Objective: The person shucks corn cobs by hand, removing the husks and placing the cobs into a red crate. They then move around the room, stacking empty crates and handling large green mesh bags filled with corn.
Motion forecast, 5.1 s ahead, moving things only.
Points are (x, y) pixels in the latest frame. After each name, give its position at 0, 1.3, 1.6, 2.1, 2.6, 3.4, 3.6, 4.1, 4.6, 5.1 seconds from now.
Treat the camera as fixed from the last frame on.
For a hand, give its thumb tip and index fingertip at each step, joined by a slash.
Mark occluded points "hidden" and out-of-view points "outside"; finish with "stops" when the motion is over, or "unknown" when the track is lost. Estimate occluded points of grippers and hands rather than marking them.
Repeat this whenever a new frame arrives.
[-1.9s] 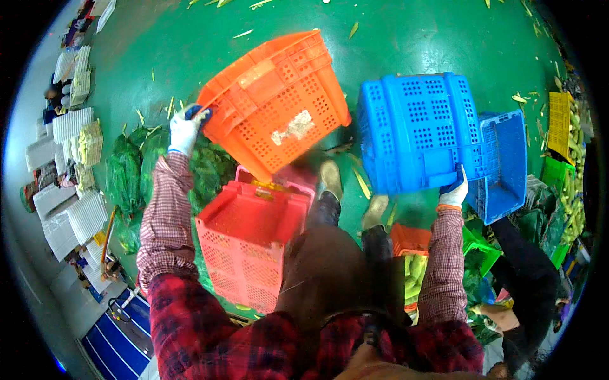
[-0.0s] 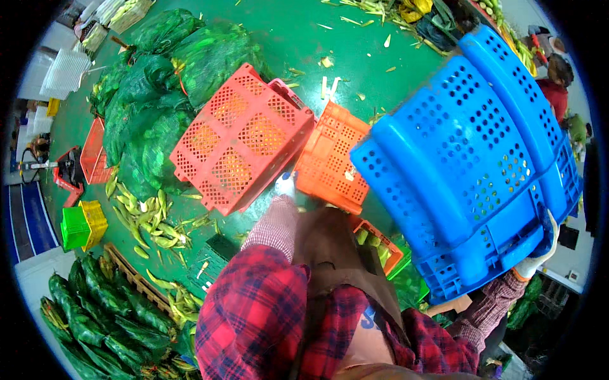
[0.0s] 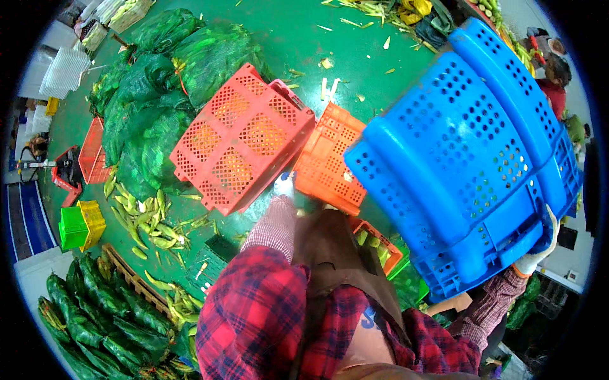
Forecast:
nested stack of blue crates: (468, 163) (258, 154) (241, 143) (208, 131) (216, 115) (222, 108) (215, 96) stops
left hand: (293, 170)/(294, 175) (172, 234)/(170, 221) (163, 222)/(159, 212) (157, 216)/(151, 210) (150, 190)/(159, 185) (131, 203)/(145, 188) (172, 216)/(187, 210) (244, 176)/(257, 184) (377, 153)/(372, 153) (447, 155)/(441, 153)
right hand: (536, 220)/(544, 205) (366, 201)/(392, 191) (366, 165)/(372, 147) (376, 199)/(368, 196) (397, 207)/(391, 207) (350, 186)/(344, 187) (386, 203)/(381, 200) (417, 192)/(410, 192) (423, 222)/(421, 223) (412, 229)/(410, 227)

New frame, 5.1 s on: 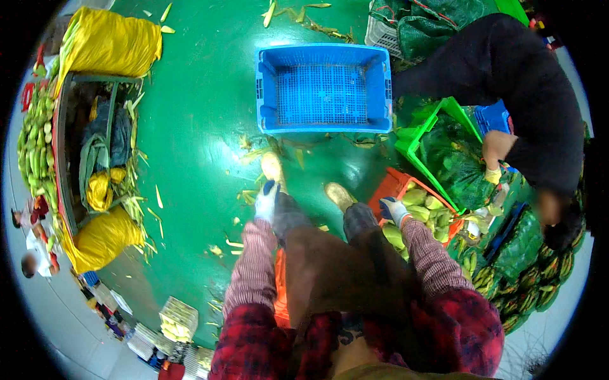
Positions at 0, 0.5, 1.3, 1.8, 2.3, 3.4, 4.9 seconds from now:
single blue crate: (324, 88) (322, 93) (283, 81) (254, 51) (238, 39) outside outside
red-orange crate full of corn: (417, 213) (417, 213) (417, 213) (417, 213) (412, 205) (363, 161) (292, 126)
left hand: (275, 184)/(273, 184) (270, 104)/(261, 102) (262, 77)/(248, 65) (236, 35)/(227, 24) (212, 36)/(206, 19) outside (260, 85)/(267, 81)
right hand: (382, 203)/(379, 200) (338, 137)/(335, 139) (308, 130)/(301, 129) (330, 184)/(336, 189) (391, 199)/(398, 204) (324, 153)/(327, 157) (299, 188)/(302, 187)

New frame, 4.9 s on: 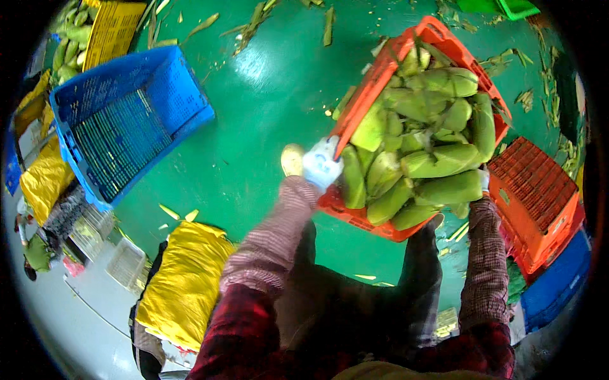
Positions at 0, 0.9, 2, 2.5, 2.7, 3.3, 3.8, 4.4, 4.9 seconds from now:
single blue crate: (128, 122) (128, 122) (138, 129) (102, 166) (71, 172) (50, 183) (483, 254) (523, 112) (533, 80)
red-orange crate full of corn: (414, 133) (276, 98) (282, 92) stops
left hand: (342, 155)/(338, 140) (180, 107)/(175, 99) (98, 183)/(85, 172) (44, 236)/(40, 225) unknown
right hand: (474, 163)/(472, 157) (334, 129)/(347, 126) (346, 338)/(346, 336) (282, 340)/(281, 338) (275, 322)/(273, 320) (286, 337)/(285, 334) (286, 328)/(284, 326) (366, 351)/(366, 346) (430, 323)/(430, 319)

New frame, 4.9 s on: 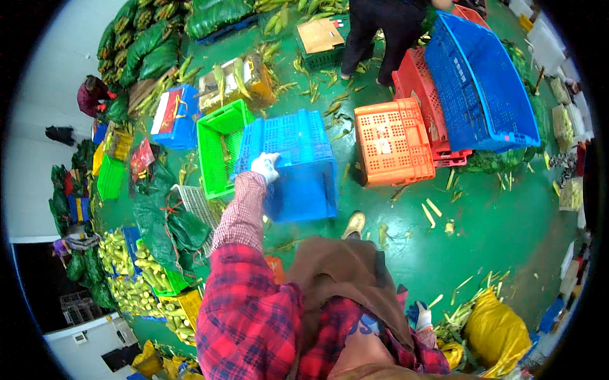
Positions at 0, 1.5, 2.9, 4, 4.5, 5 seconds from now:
single blue crate: (287, 166) (289, 111) stops
left hand: (280, 171)/(281, 154) (277, 179)/(270, 178) (265, 165)/(262, 172) (299, 55)/(291, 65) (296, 94)/(296, 99) (254, 33)/(254, 36)
right hand: (417, 304)/(417, 302) (422, 217)/(421, 218) (391, 122)/(390, 125) (394, 34)/(394, 38) (372, 28)/(372, 31) (354, 16)/(355, 19)

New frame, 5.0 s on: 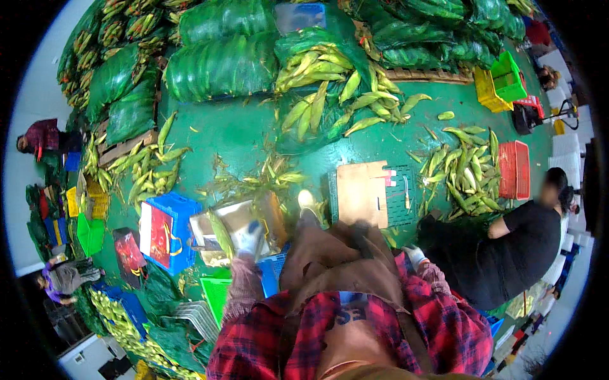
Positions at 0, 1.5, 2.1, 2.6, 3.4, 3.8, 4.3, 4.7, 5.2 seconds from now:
green mesh bag with red drawstring: (319, 87) (319, 87) (301, 91) (313, 89) (311, 120) (286, 123) (295, 130) (292, 118) (258, 110)
left hand: (250, 233)/(248, 227) (254, 76)/(251, 75) (191, 118)/(192, 120) (212, 104)/(212, 103) (281, 105)/(281, 115) (249, 108)/(241, 112) (274, 113)/(260, 110) (249, 94)/(251, 95) (202, 77)/(208, 71)
right hand: (392, 245)/(390, 243) (284, 53)/(291, 51) (271, 39)/(278, 37) (283, 62)/(289, 66) (257, 106)/(266, 109) (222, 108)/(230, 112) (243, 129)/(254, 131) (250, 83)/(261, 85) (219, 47)/(233, 46)

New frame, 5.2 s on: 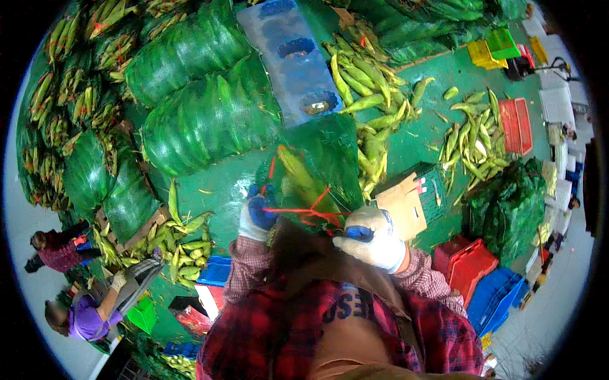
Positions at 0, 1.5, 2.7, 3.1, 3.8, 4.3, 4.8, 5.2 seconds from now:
green mesh bag with red drawstring: (312, 173) (354, 168) (362, 249) (481, 209) (437, 200) (392, 98) (381, 181) (535, 177)
left hand: (263, 199)/(264, 186) (296, 162)/(302, 132) (328, 266)/(350, 189) (352, 236)/(387, 181) (402, 197)/(405, 190) (327, 107)/(343, 83) (359, 242)/(367, 223) (293, 196)/(286, 180)
right hand: (338, 246)/(357, 241) (421, 190)/(423, 202) (353, 273)/(396, 182) (469, 263)/(513, 244) (394, 233)/(416, 208) (408, 174)/(412, 159) (377, 196)/(384, 167) (510, 220)/(512, 219)

